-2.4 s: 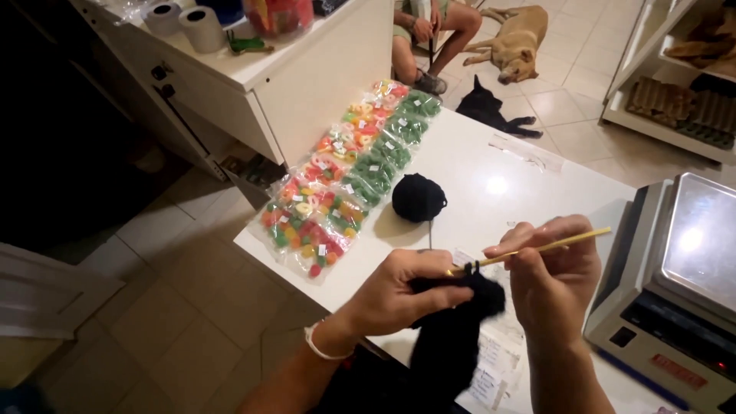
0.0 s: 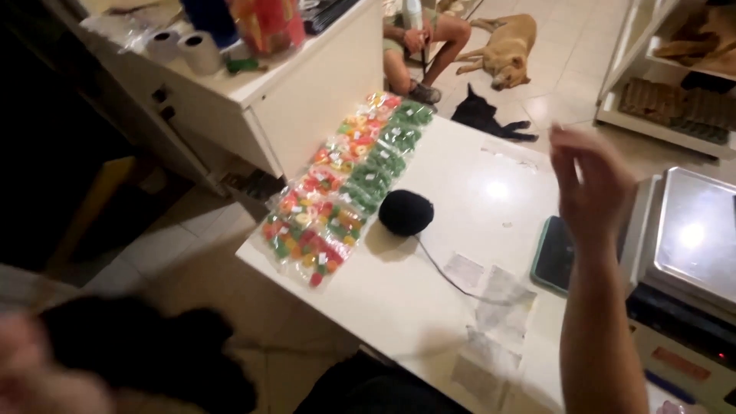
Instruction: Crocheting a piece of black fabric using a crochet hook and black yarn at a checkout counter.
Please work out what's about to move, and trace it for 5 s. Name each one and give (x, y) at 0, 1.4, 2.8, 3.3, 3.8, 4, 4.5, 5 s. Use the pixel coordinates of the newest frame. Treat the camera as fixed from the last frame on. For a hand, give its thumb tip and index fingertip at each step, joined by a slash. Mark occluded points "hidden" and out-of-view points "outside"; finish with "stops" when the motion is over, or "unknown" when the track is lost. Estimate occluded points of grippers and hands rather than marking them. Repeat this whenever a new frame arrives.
gold crochet hook: (83, 219) (364, 243) (393, 284) (397, 297) (404, 302) (396, 301) (398, 301) (401, 296)
black crocheted fabric: (144, 351) (331, 312) (353, 330) (355, 345) (361, 349) (356, 349) (356, 350) (359, 344)
smartphone in teal case: (553, 254) (560, 243) (624, 323) (619, 328) (619, 328) (619, 328) (609, 314) (608, 313)
left hand: (53, 327)/(42, 309) (307, 264)/(304, 290) (340, 288)/(342, 321) (347, 300)/(332, 332) (354, 305)/(339, 337) (347, 307)/(330, 338) (347, 308)/(331, 338) (350, 299)/(335, 330)
right hand: (581, 136)/(579, 129) (523, 257)/(588, 253) (570, 327)/(660, 336) (562, 380)/(611, 359) (555, 375)/(596, 351) (559, 370)/(624, 358) (558, 326)/(650, 325) (553, 324)/(645, 332)

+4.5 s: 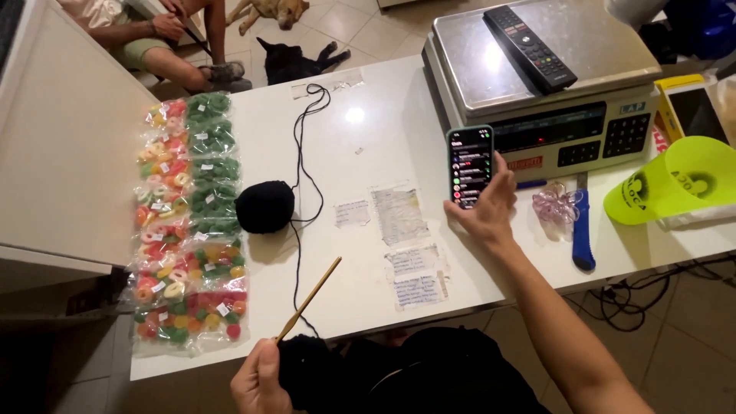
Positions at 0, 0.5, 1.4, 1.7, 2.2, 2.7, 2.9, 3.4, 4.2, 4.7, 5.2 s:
gold crochet hook: (309, 299) (308, 293) (304, 284) (245, 225) (365, 155) (371, 155) (360, 151) (332, 145) stops
black crocheted fabric: (308, 368) (307, 361) (298, 367) (264, 305) (347, 240) (351, 230) (345, 225) (284, 206) stops
smartphone in teal case: (470, 168) (469, 168) (473, 166) (473, 166) (473, 166) (473, 166) (470, 168) (388, 198) (366, 203) (373, 209) (373, 210)
left hand: (271, 344)/(279, 379) (267, 335)/(277, 370) (252, 337)/(266, 361) (192, 315)/(220, 338) (325, 177)/(336, 197) (349, 177)/(342, 176) (337, 181)/(331, 175) (340, 205)/(340, 172) (346, 236)/(321, 157) (354, 251)/(325, 161) (352, 257)/(324, 165)
right hand: (447, 204)/(497, 155) (443, 206)/(498, 163) (459, 242)/(468, 205) (460, 239)/(470, 202) (463, 234)/(476, 201) (463, 218)/(499, 186) (441, 205)/(501, 166) (368, 244)/(404, 188) (386, 228)/(395, 175) (402, 218)/(396, 180) (399, 219)/(395, 179)

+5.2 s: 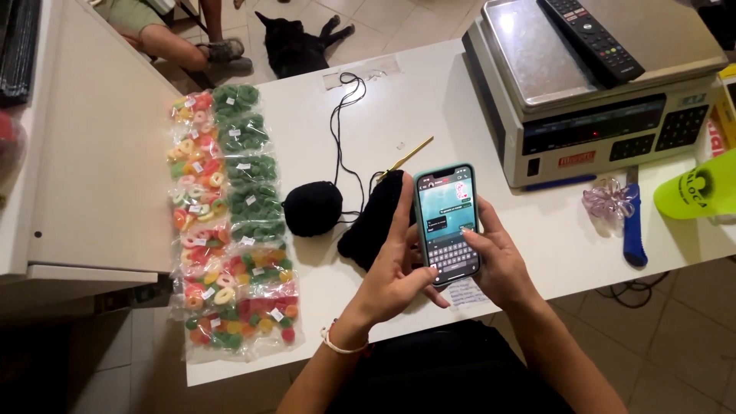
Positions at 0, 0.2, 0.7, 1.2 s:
smartphone in teal case: (447, 224) (446, 224) (430, 173) (358, 81)
left hand: (435, 277)/(401, 180) (433, 279)/(400, 181) (416, 215)/(376, 138) (322, 91)/(309, 45)
right hand: (472, 232)/(462, 188) (465, 231)/(458, 188) (463, 178)/(448, 140) (370, 124)/(380, 33)

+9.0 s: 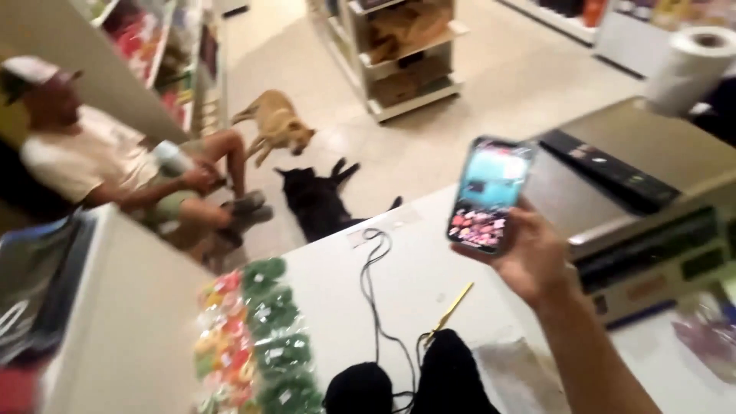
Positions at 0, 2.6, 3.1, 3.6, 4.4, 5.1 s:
black crocheted fabric: (451, 377) (451, 377) (451, 377) (451, 377) outside outside
smartphone in teal case: (490, 195) (493, 283) (518, 299) (524, 302) stops
right hand: (506, 219)/(500, 180) (505, 267)/(492, 271) (510, 347)/(544, 281) (529, 358)/(548, 334) outside outside

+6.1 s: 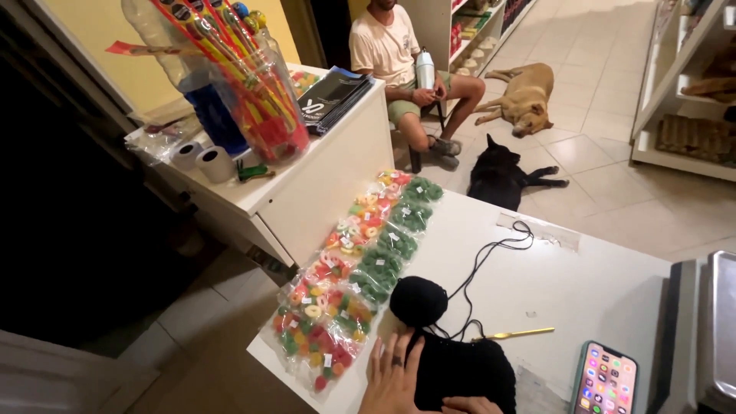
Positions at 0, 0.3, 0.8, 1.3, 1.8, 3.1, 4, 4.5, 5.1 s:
black crocheted fabric: (462, 374) (458, 381) (450, 390) (449, 380) (452, 376) (452, 385) (449, 395) (449, 396) (453, 382)
left hand: (438, 406)/(421, 339) (443, 413)/(413, 342) outside/(381, 374) outside/(400, 403) (408, 402)/(423, 390) outside/(395, 365) outside/(459, 402) outside/(459, 402) outside/(404, 375)
right hand: outside/(436, 408) outside/(437, 412) outside outside/(444, 413) outside outside outside outside outside

